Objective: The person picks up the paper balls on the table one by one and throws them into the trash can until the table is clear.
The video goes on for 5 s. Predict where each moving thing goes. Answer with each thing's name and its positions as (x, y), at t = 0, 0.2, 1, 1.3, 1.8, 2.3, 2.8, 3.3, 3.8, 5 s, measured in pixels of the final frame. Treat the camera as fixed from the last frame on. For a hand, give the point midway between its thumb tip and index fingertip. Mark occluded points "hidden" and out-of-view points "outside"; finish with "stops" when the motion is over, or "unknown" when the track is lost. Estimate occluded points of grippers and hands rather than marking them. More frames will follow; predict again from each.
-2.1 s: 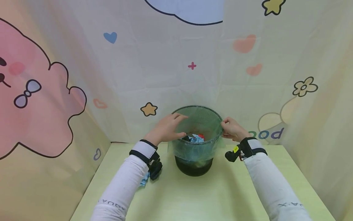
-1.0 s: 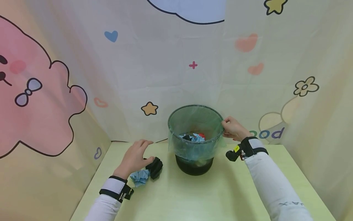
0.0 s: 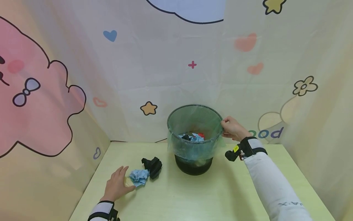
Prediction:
pale yellow paper ball: (129, 182) (128, 182) (127, 189) (127, 189) (128, 185) (132, 177) (139, 166) (145, 156) (149, 144) (162, 126)
left hand: (137, 171) (136, 175) (133, 184) (133, 185) (133, 180) (138, 173) (144, 163) (151, 154) (154, 143) (165, 126)

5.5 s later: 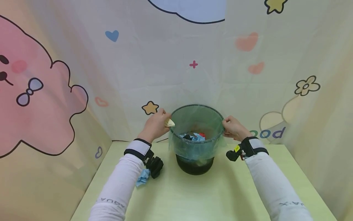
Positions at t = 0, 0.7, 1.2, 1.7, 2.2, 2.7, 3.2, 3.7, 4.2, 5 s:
pale yellow paper ball: (170, 123) (188, 118) (200, 118) (207, 119) (208, 121) (198, 137) stops
left hand: (173, 123) (190, 118) (201, 118) (208, 119) (209, 122) (210, 123) (201, 121) (182, 118) (167, 123) (154, 150)

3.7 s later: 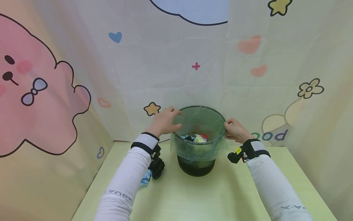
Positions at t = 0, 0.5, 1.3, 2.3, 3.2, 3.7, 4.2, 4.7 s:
light blue paper ball: (146, 178) (146, 178) (146, 178) (147, 175) (148, 180) (148, 181) (146, 174) (146, 161)
left hand: (184, 119) (168, 123) (156, 150) (153, 171) (152, 177) (152, 178) (151, 170) (152, 157)

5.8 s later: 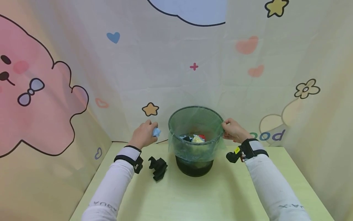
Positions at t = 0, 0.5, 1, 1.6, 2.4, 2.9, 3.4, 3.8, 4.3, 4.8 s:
light blue paper ball: (156, 133) (160, 124) (168, 119) (178, 115) (189, 117) (190, 120) (189, 131) stops
left hand: (161, 132) (164, 124) (171, 119) (182, 115) (192, 117) (193, 119) (190, 117) (178, 116) (166, 123) (167, 135)

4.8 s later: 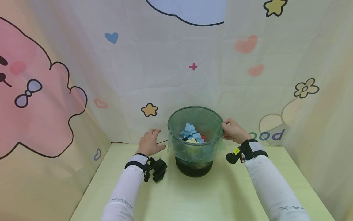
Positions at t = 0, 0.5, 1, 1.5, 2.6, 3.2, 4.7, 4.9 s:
black paper ball: (159, 169) (159, 169) (161, 168) (166, 170) (169, 179) (165, 175) (153, 137) (153, 132)
left hand: (166, 136) (168, 149) (168, 158) (171, 166) (171, 174) (168, 172) (157, 138) (157, 133)

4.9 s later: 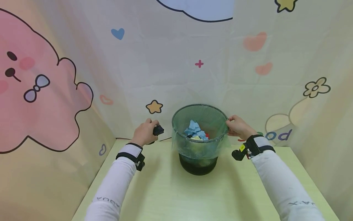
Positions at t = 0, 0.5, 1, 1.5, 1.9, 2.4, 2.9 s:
black paper ball: (158, 130) (164, 118) (175, 113) (188, 111) (194, 113) (200, 116) (203, 117)
left hand: (162, 130) (167, 119) (178, 113) (190, 112) (196, 113) (202, 116) (205, 116)

